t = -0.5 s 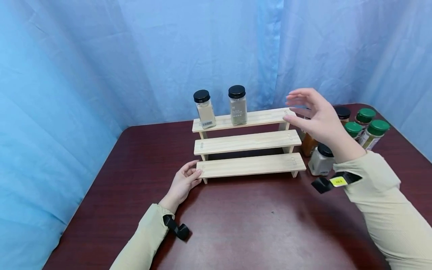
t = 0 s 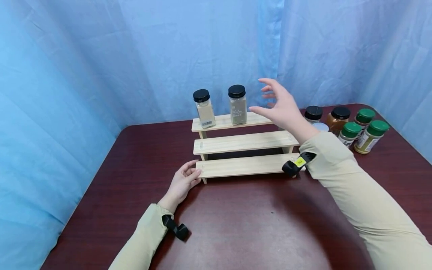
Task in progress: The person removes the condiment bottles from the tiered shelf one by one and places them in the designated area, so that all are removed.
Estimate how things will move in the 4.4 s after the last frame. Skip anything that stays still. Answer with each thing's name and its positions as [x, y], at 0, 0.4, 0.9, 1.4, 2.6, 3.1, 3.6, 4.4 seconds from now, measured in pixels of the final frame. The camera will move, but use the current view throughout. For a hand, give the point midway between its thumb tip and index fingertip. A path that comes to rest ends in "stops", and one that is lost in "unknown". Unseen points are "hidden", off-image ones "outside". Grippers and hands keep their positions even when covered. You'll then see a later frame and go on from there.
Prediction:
black-lidded jar of gray pepper: [238, 106] [238, 106] [238, 105] [237, 104] [239, 112] [242, 121] [247, 135] [274, 155]
right hand: [257, 95] [240, 102] [239, 105] [238, 104] [239, 110] [243, 119] [250, 133] [276, 153]

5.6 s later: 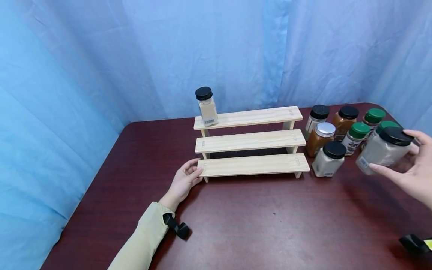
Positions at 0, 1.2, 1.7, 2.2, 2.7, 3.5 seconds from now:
black-lidded jar of gray pepper: [382, 151] [368, 156] [366, 159] stops
right hand: [388, 149] [370, 151] [370, 153] [369, 152] [372, 147] [335, 109]

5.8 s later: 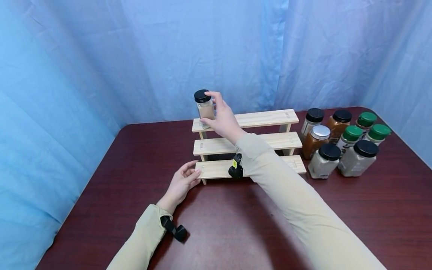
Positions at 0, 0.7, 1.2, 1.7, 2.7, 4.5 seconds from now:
black-lidded jar of cream powder: [205, 109] [205, 108] [209, 113] [222, 131] [280, 166] [393, 158]
right hand: [207, 107] [207, 107] [210, 111] [226, 129] [284, 165] [399, 146]

